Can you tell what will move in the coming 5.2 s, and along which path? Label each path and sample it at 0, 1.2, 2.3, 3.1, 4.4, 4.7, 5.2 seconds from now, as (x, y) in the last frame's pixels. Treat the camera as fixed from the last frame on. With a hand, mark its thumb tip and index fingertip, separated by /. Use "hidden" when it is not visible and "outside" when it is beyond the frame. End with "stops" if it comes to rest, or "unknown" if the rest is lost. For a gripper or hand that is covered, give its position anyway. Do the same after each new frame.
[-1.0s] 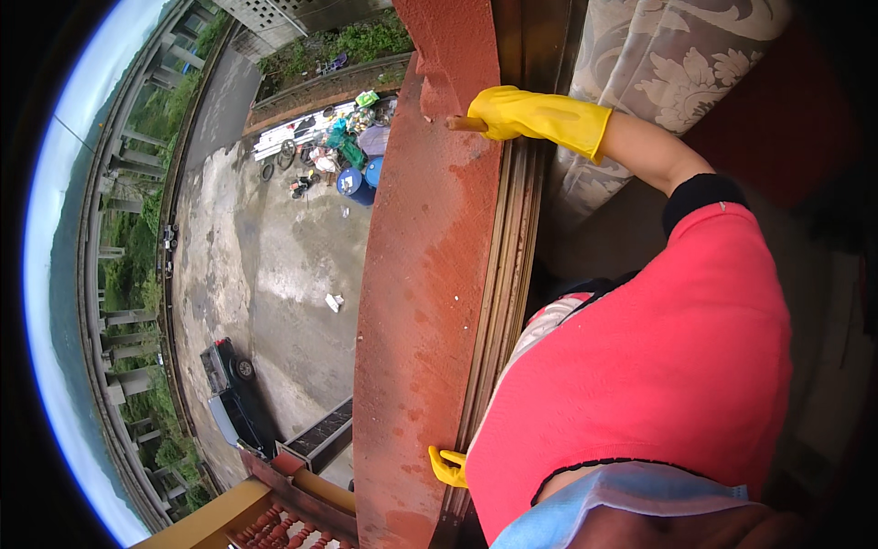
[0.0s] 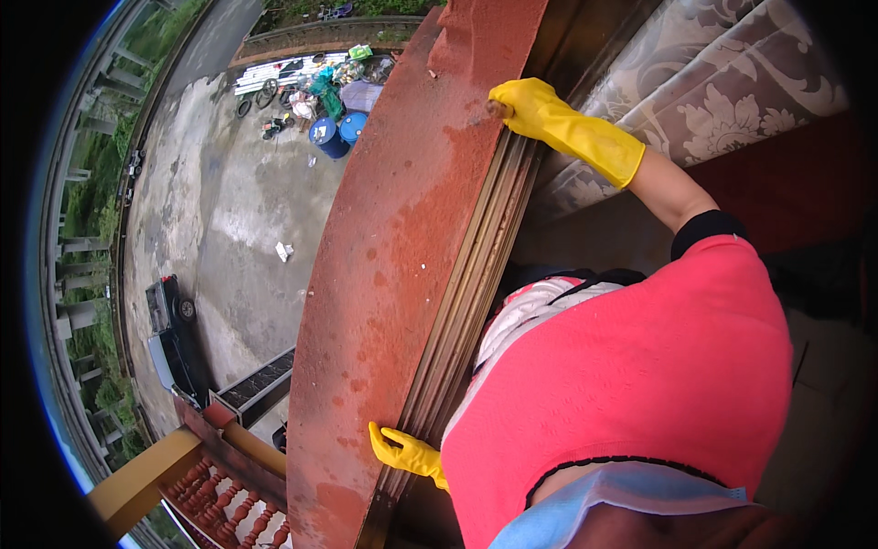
scraper with wooden handle: (499, 110) (496, 183) (599, 130) (537, 79) (481, 99) (477, 101) (484, 94)
right hand: (484, 117)/(497, 119) (488, 178)/(491, 172) (572, 122)/(547, 106) (528, 85)/(519, 79) (495, 97)/(486, 93) (498, 98)/(490, 96) (502, 97)/(496, 93)

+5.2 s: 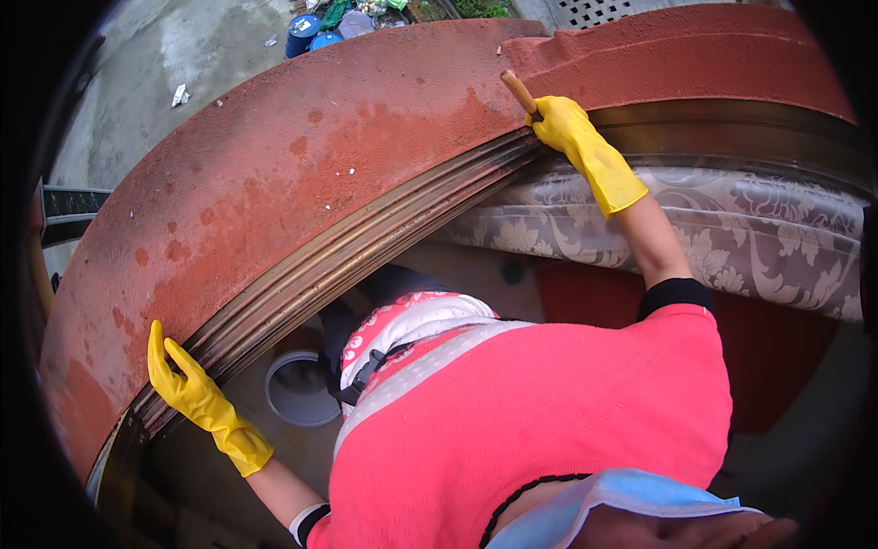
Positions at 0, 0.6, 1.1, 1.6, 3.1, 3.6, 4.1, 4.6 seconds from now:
scraper with wooden handle: (527, 102) (530, 87) (563, 82) (625, 96) (507, 121) (500, 136) (521, 117) (397, 138)
right hand: (537, 117)/(533, 110) (535, 106)/(532, 100) (559, 105)/(556, 94) (607, 109)/(605, 100) (524, 128)/(522, 122) (516, 141)/(520, 135) (511, 127)/(514, 121) (365, 157)/(352, 145)

